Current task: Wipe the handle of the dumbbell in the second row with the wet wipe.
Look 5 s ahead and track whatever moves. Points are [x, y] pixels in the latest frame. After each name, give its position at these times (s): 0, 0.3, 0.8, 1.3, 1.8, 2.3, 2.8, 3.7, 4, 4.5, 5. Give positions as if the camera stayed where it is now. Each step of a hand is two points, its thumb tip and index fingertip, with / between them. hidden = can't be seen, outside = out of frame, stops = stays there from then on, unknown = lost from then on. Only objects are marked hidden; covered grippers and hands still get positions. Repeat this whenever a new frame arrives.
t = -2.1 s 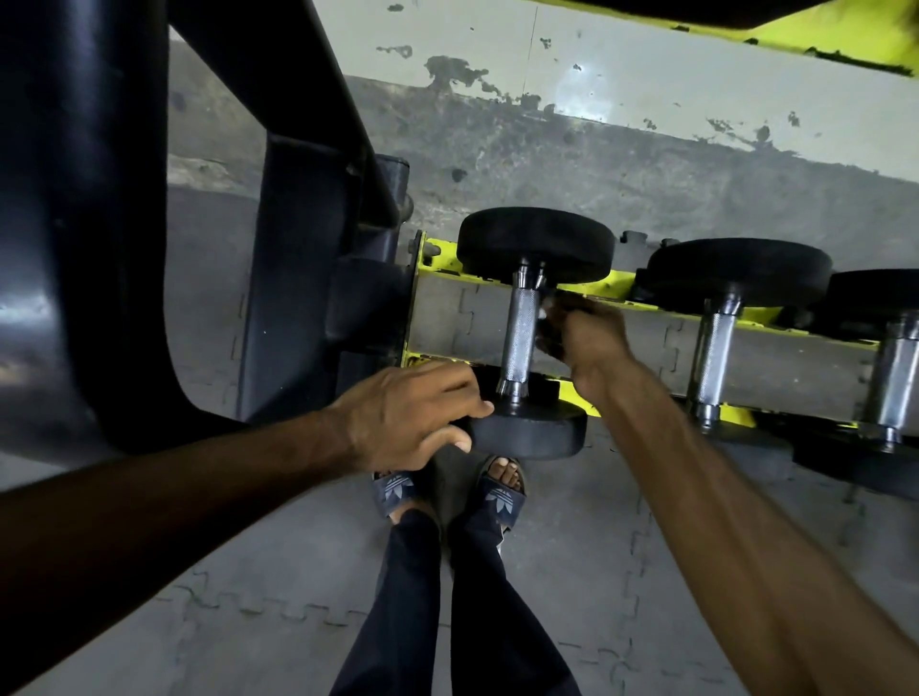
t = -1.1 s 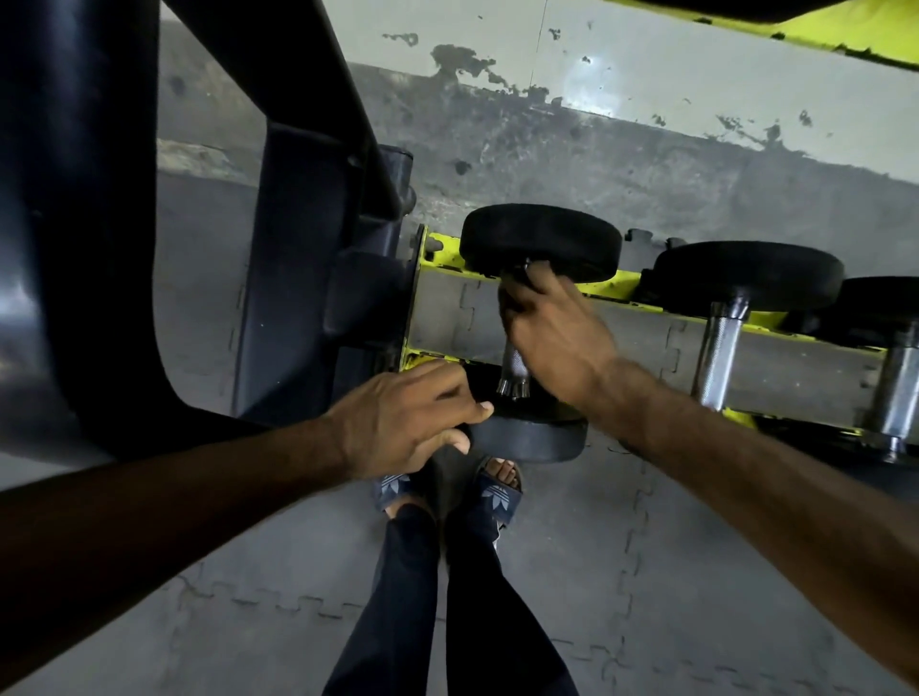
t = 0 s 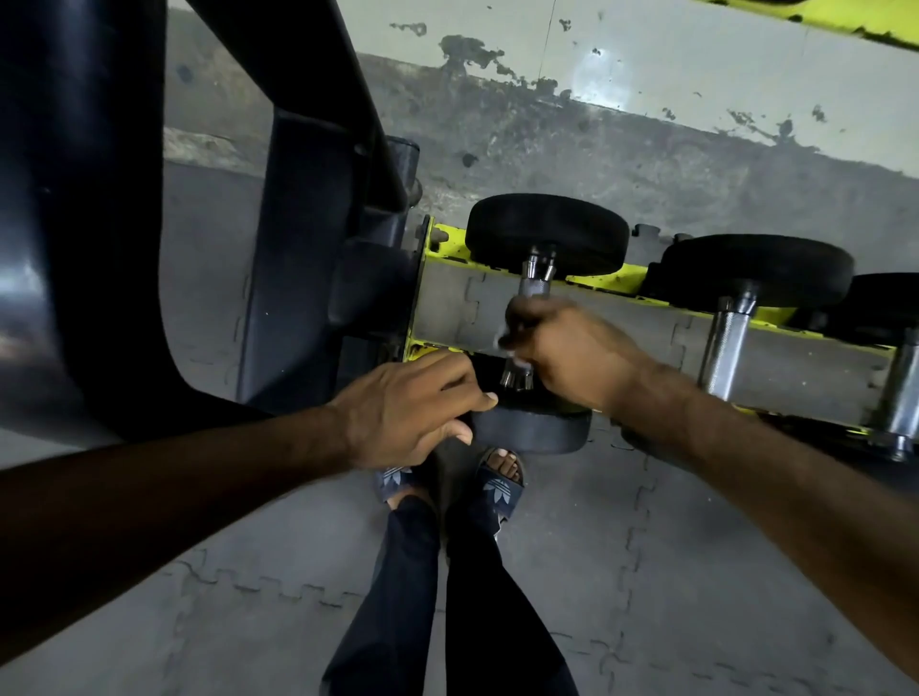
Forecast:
small white wet wipe: [504, 342] [519, 349] [550, 307] [559, 305] [555, 312] [546, 285] [512, 356] hidden hidden [539, 372] [544, 373]
right hand: [531, 355]/[508, 349] [542, 363]/[526, 354] [541, 318]/[541, 294] [548, 329]/[556, 304] [548, 314]/[546, 312] [545, 289]/[546, 277] [519, 339]/[509, 335] [497, 348]/[491, 345] [560, 387]/[534, 380] [557, 386]/[535, 375] [549, 398]/[547, 368]

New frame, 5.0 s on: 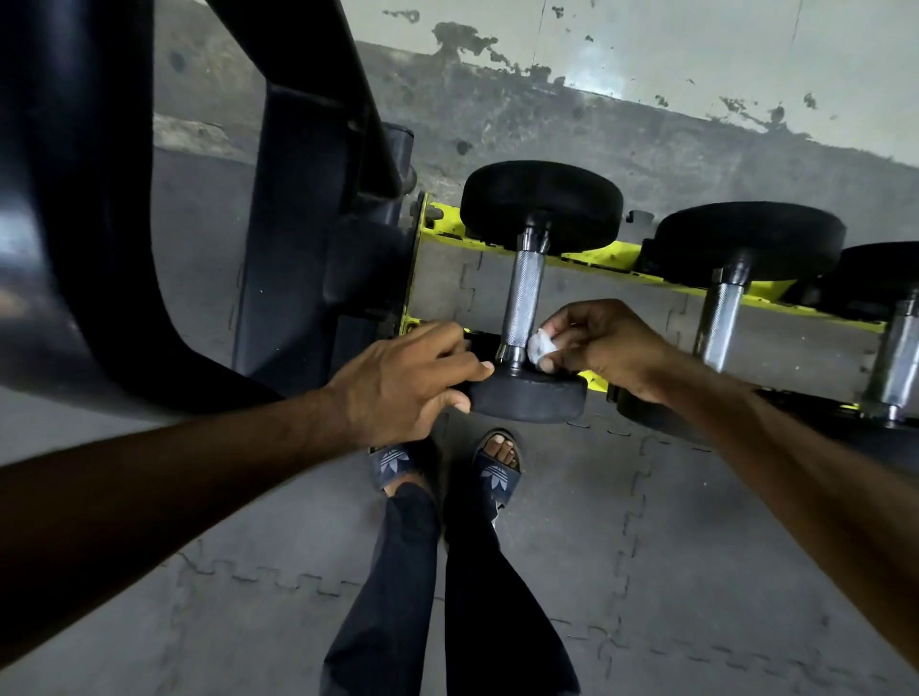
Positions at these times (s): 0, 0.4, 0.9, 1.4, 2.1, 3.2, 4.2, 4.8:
small white wet wipe: [540, 346] [548, 245] [510, 309] [577, 334] [743, 400] [721, 383] hidden hidden
left hand: [463, 397]/[481, 365] [466, 395]/[480, 365] [464, 398]/[483, 364] [571, 373]/[567, 278] [711, 403]/[745, 402] [740, 426]/[695, 404] [724, 428]/[697, 418] [725, 427]/[695, 412]
right hand: [545, 371]/[542, 341] [547, 260]/[547, 242] [535, 310]/[512, 304] [583, 334]/[576, 310] [741, 418]/[731, 386] [733, 389]/[718, 379] [697, 384]/[684, 373] [728, 383]/[712, 383]

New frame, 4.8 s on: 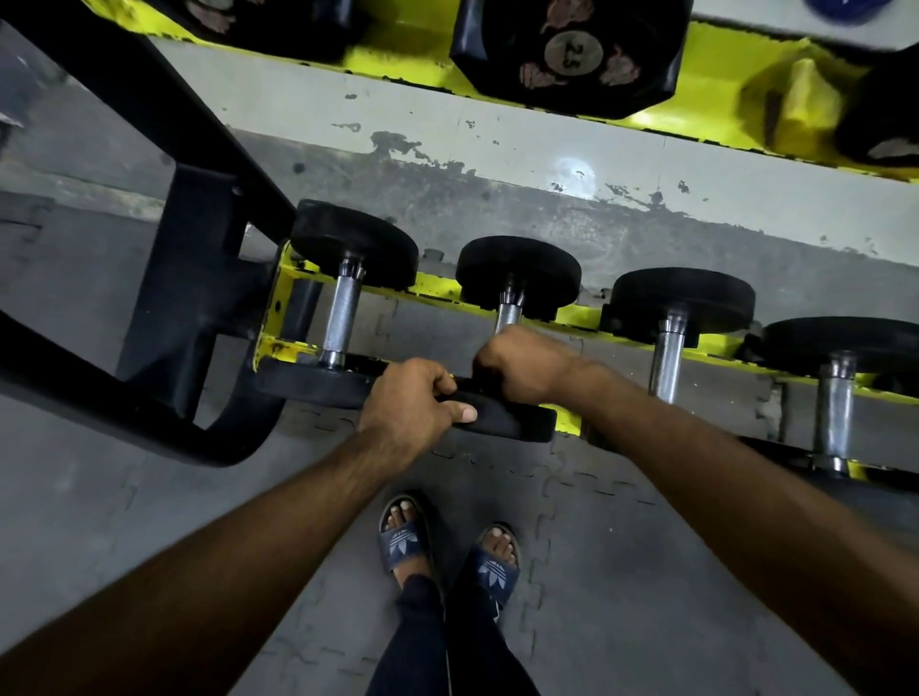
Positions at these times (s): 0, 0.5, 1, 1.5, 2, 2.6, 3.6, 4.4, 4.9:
small white wet wipe: hidden [519, 372] [511, 364] [503, 356] [487, 345] [493, 358] [493, 345] [504, 367] [510, 380]
left hand: [477, 411]/[453, 398] [477, 412]/[456, 400] [475, 411]/[454, 396] [477, 411]/[455, 395] [477, 410]/[463, 388] [459, 408]/[462, 387] [457, 411]/[461, 394] [460, 412]/[460, 393] [486, 411]/[478, 389]
right hand: [494, 379]/[487, 381] [517, 385]/[514, 371] [502, 384]/[489, 386] [506, 361]/[506, 354] [488, 347]/[489, 341] [511, 362]/[492, 355] [502, 343]/[482, 333] [520, 370]/[508, 372] [510, 387]/[516, 374]

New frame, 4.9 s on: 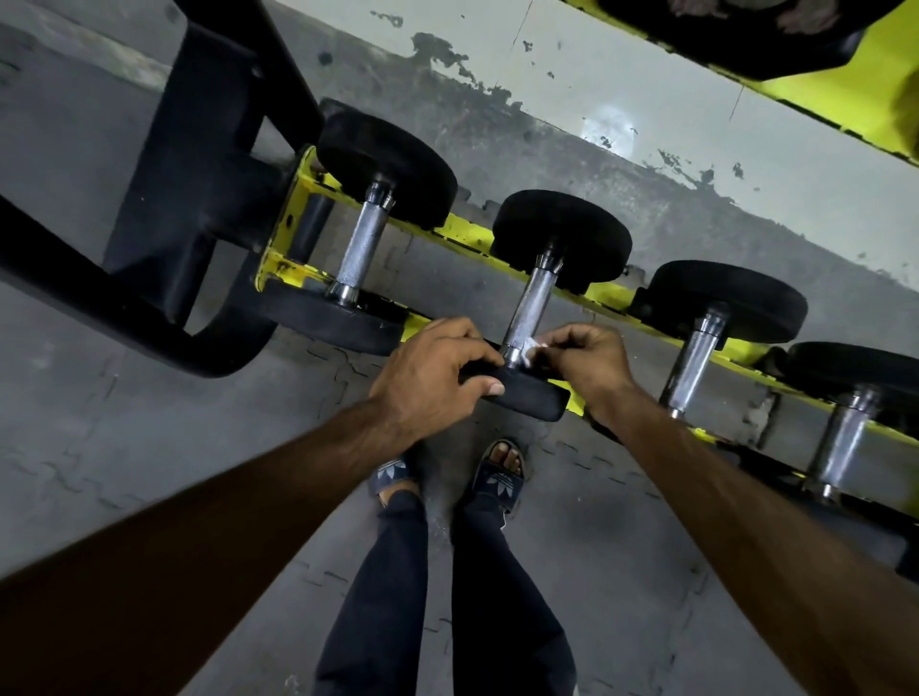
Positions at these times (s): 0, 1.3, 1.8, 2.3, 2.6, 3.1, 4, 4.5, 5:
small white wet wipe: [530, 352] [505, 313] [518, 300] [517, 305] [520, 298] [524, 286] [548, 266] [501, 308] [561, 285]
right hand: [528, 358]/[538, 347] [509, 306]/[504, 300] [522, 306]/[515, 298] [527, 334]/[518, 325] [516, 315]/[520, 301] [525, 303]/[524, 306] [546, 275]/[548, 255] [518, 322]/[514, 316] [556, 288]/[559, 277]

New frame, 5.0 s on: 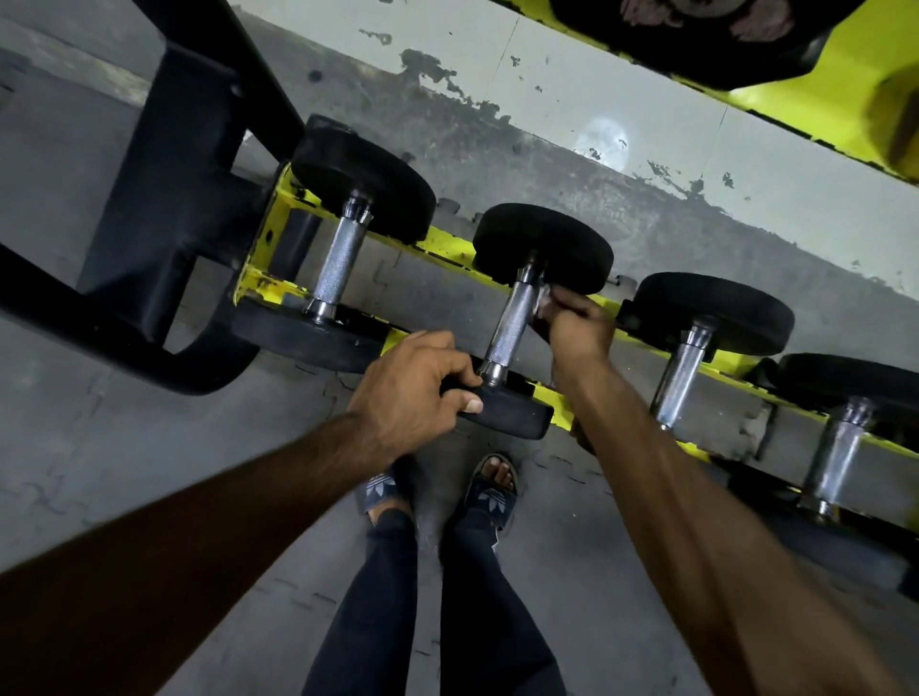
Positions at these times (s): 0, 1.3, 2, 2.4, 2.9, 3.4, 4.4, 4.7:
small white wet wipe: [543, 299] [535, 313] [498, 287] [474, 350] [606, 403] [706, 420] hidden hidden
left hand: [482, 402]/[473, 389] [479, 401]/[471, 387] [478, 401]/[472, 386] [479, 402]/[475, 383] [597, 427]/[605, 361] [687, 418]/[693, 414] [680, 473]/[655, 452] [679, 470]/[656, 456]
right hand: [538, 301]/[541, 290] [526, 323]/[524, 310] [512, 317]/[498, 302] [497, 353]/[491, 354] [610, 405]/[611, 387] [709, 441]/[711, 405] [638, 415]/[637, 410] [649, 428]/[667, 423]

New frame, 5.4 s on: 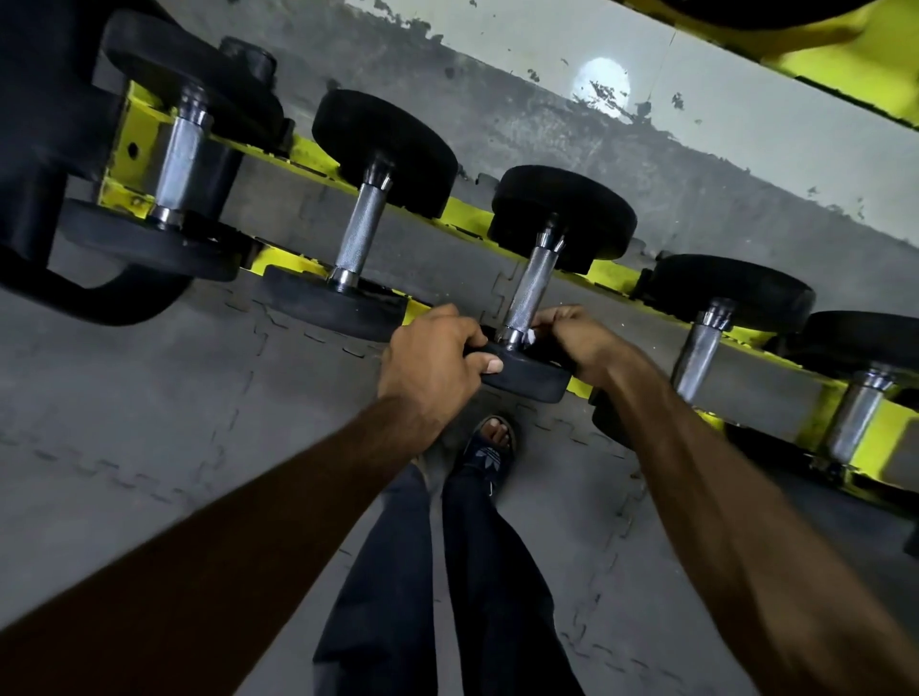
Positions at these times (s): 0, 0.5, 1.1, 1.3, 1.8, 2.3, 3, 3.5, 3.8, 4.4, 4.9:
small white wet wipe: [530, 336] [532, 323] [508, 322] [512, 284] [524, 286] [538, 287] [547, 292] [533, 273] [517, 284] [528, 308] hidden
right hand: [534, 345]/[515, 339] [534, 325]/[534, 316] [528, 326]/[515, 314] [531, 285]/[521, 281] [507, 337]/[507, 334] [541, 295]/[543, 277] [541, 296]/[550, 285] [547, 284]/[535, 279] [534, 280]/[528, 280] [534, 309]/[533, 307] [557, 258]/[563, 250]

